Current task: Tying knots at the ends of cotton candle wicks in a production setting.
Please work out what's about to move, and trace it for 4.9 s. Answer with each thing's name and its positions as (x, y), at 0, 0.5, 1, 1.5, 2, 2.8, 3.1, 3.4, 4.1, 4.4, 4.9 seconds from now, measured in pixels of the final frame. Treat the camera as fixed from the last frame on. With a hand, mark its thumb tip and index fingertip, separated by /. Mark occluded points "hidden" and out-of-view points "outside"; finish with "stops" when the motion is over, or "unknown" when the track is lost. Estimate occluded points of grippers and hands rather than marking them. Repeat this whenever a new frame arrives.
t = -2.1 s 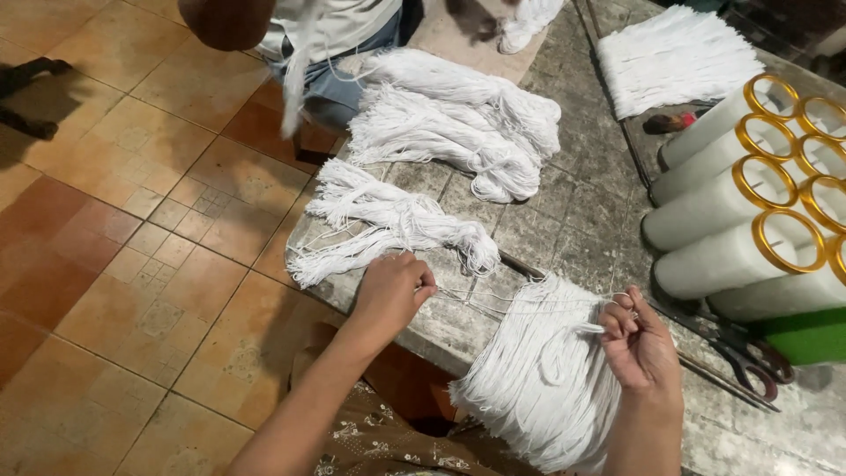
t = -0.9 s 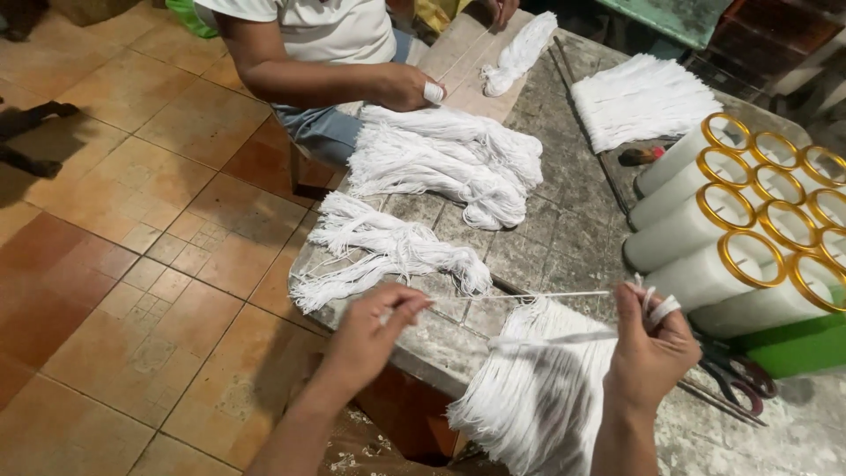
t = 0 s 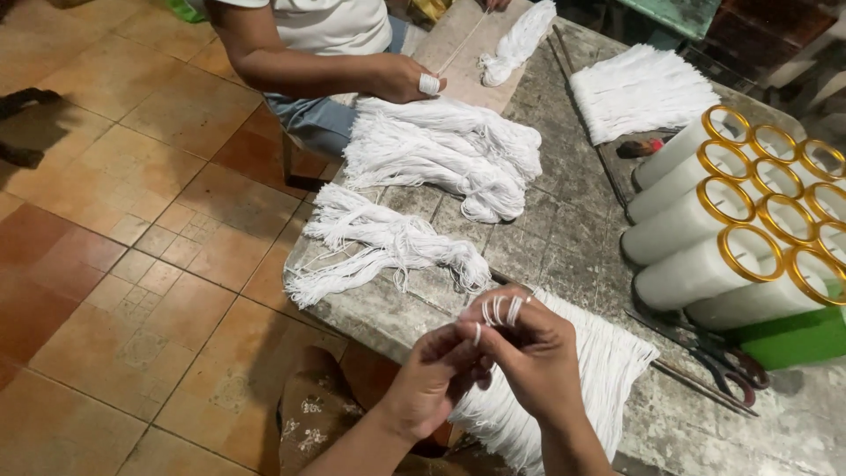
small bunch of knotted white wicks: (500, 312) (514, 311) (514, 313) (519, 313) (512, 320) (481, 361) (476, 365) (478, 366) (514, 331) (517, 332) (505, 328)
single white cotton wick: (476, 333) (450, 323) (490, 319) (496, 311) (481, 329) (483, 305) (476, 317) (486, 313) (479, 327) (479, 321) (478, 329)
left hand: (477, 342)/(480, 346) (479, 336)/(483, 324) (486, 313)/(482, 312) (492, 318)/(491, 307) (471, 305)/(471, 313) (458, 275)/(464, 265) (465, 318)/(464, 317) (476, 333)/(478, 330) (474, 334)/(475, 335) (479, 327)/(475, 321) (471, 325)/(471, 337)
right hand: (471, 326)/(470, 314) (489, 320)/(493, 306) (493, 323)/(494, 317) (505, 315)/(498, 323) (497, 320)/(500, 333) (495, 322)/(492, 327) (494, 316)/(477, 322) (495, 321)/(480, 313) (489, 330)/(490, 322) (493, 328)/(491, 322) (496, 335)/(490, 339)

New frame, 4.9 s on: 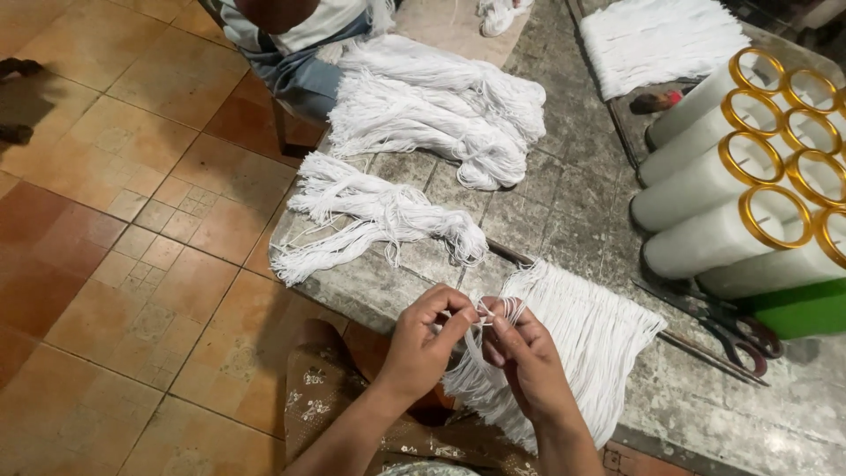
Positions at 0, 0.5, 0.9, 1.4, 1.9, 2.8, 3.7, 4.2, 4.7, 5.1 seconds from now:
small bunch of knotted white wicks: (508, 312) (487, 355) (518, 360) (522, 363) (534, 343) (533, 292) (513, 316) (508, 315) (513, 317) (486, 340)
single white cotton wick: (478, 315) (480, 321) (504, 356) (505, 347) (477, 296) (476, 290) hidden hidden hidden hidden
left hand: (470, 312)/(471, 325) (434, 308)/(429, 324) (453, 324)/(449, 346) (456, 322)/(458, 345) (411, 282)/(405, 288) (470, 313)/(467, 303) (487, 312)/(491, 297) (485, 335)/(489, 332) (409, 313)/(417, 329) (442, 270)/(444, 261)
right hand: (498, 320)/(492, 324) (532, 328)/(518, 343) (588, 343)/(585, 377) (579, 352)/(584, 386) (579, 284)/(557, 280) (480, 294)/(482, 298) (541, 286)/(536, 291) (581, 274)/(520, 250) (653, 272)/(620, 254) (471, 282)/(479, 270)

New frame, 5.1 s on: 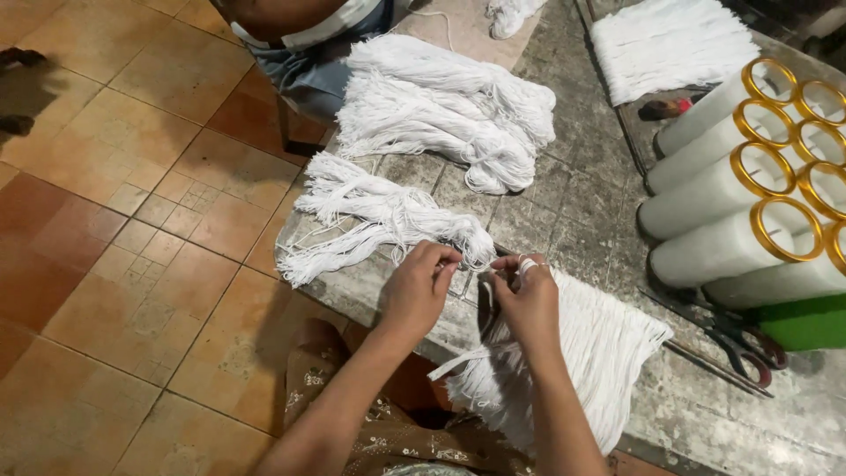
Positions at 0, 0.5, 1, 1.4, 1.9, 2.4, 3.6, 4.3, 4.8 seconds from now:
small bunch of knotted white wicks: (494, 341) (469, 357) (483, 363) (575, 330) (620, 353) (583, 358) (567, 283) (528, 312) (635, 293)
single white cotton wick: hidden (462, 251) (473, 303) (513, 308) (514, 287) (485, 296) (493, 292) (416, 312) (509, 281)
left hand: (454, 270)/(455, 261) (448, 254)/(452, 249) (453, 243)/(463, 242) (494, 261)/(515, 273) (441, 299)/(454, 301) (393, 290)/(396, 286) (447, 312)/(467, 317) (499, 306)/(497, 305) (425, 288)/(436, 298)
right hand: (481, 283)/(489, 270) (468, 255)/(478, 253) (496, 355)/(490, 352) (509, 347)/(521, 333) (585, 278)/(601, 272) (574, 285)/(591, 276) (517, 268)/(522, 277) (491, 314)/(497, 319) (586, 268)/(596, 280)

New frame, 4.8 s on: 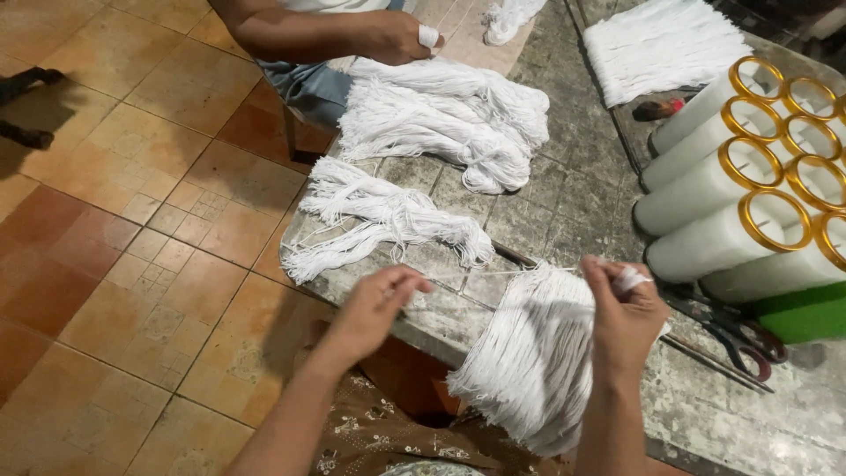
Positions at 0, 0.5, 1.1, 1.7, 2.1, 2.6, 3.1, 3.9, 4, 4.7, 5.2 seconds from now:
small bunch of knotted white wicks: (624, 283) (554, 278) (532, 310) (555, 298) (539, 304) (524, 293) (529, 312) (532, 339) (533, 324) (498, 307) (499, 337)
single white cotton wick: (502, 274) (457, 305) (410, 324) (518, 302) (504, 305) (499, 300) (480, 303) (494, 306) (493, 301) (498, 289) (502, 311)
left hand: (420, 281)/(432, 291) (431, 277)/(438, 272) (476, 315)/(475, 319) (527, 384)/(519, 379) (498, 295)/(496, 295) (492, 305)/(491, 303) (464, 285)/(473, 290) (484, 324)/(478, 339) (480, 323)/(473, 340) (495, 312)/(499, 303) (493, 311)/(498, 306)
right hand: (576, 259)/(586, 271) (514, 296)/(536, 263) (475, 331)/(476, 323) (511, 299)/(516, 295) (508, 313)/(512, 313) (513, 295)/(505, 309) (507, 314)/(503, 317) (492, 310)/(504, 301) (488, 308)/(499, 297) (514, 298)/(503, 299) (517, 321)/(506, 322)

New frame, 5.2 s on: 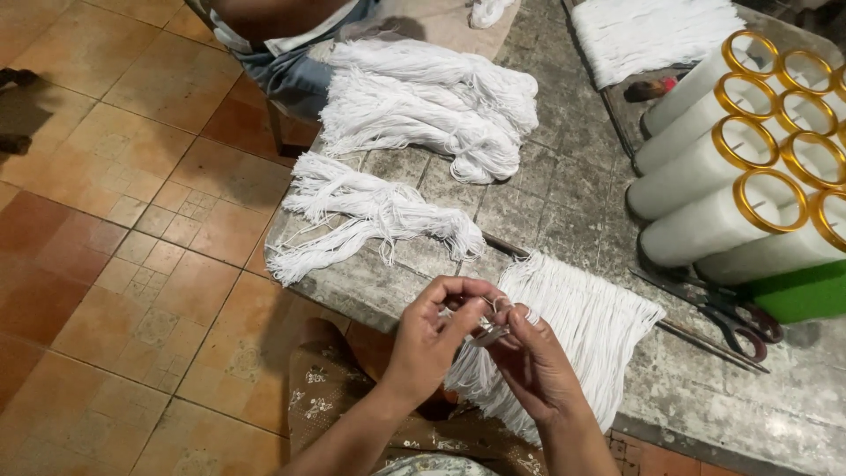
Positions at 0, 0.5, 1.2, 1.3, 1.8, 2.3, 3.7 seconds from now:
small bunch of knotted white wicks: (490, 333) (499, 332) (546, 372) (550, 402) (523, 349) (502, 321) (500, 318)
single white cotton wick: (492, 307) (508, 313) (517, 376) (530, 418) (507, 341) (481, 292) (487, 312)
left hand: (482, 308)/(487, 302) (486, 322)/(493, 310) (514, 390)/(499, 408) (514, 436)/(496, 440) (498, 343)/(500, 343) (510, 330)/(487, 314) (445, 338)/(442, 350)
right hand: (508, 316)/(497, 317) (530, 309)/(525, 341) (529, 383)/(525, 406) (536, 429)/(532, 447) (515, 358)/(519, 373) (526, 289)/(495, 269) (566, 275)/(523, 259)

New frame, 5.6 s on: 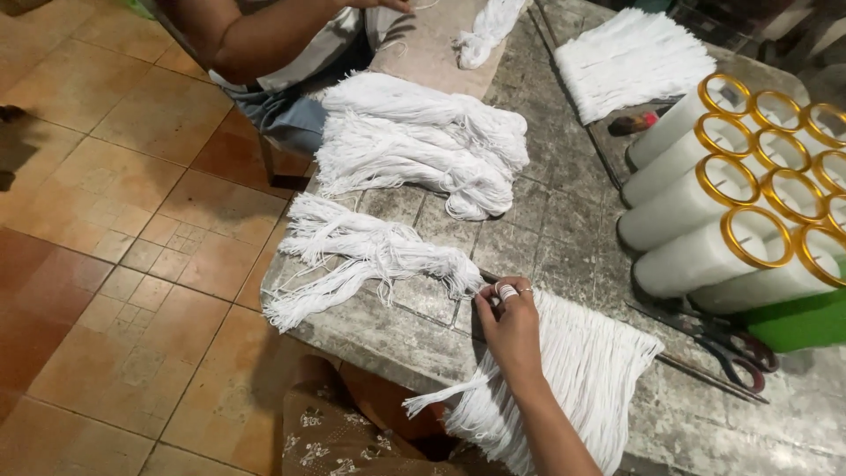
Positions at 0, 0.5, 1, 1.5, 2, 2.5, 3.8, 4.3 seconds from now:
small bunch of knotted white wicks: (473, 381) (469, 380) (591, 374) (609, 380) (613, 368) (604, 358) (567, 354) (548, 366)
single white cotton wick: (481, 294) (477, 315) (517, 326) (504, 317) (488, 331) (478, 337) (489, 319) (456, 345)
right hand: (477, 302)/(484, 301) (491, 325)/(489, 328) (531, 383)/(543, 371) (570, 309)/(585, 298) (582, 316)/(592, 308) (562, 314)/(575, 308) (603, 299)/(599, 300) (604, 310)/(587, 326)

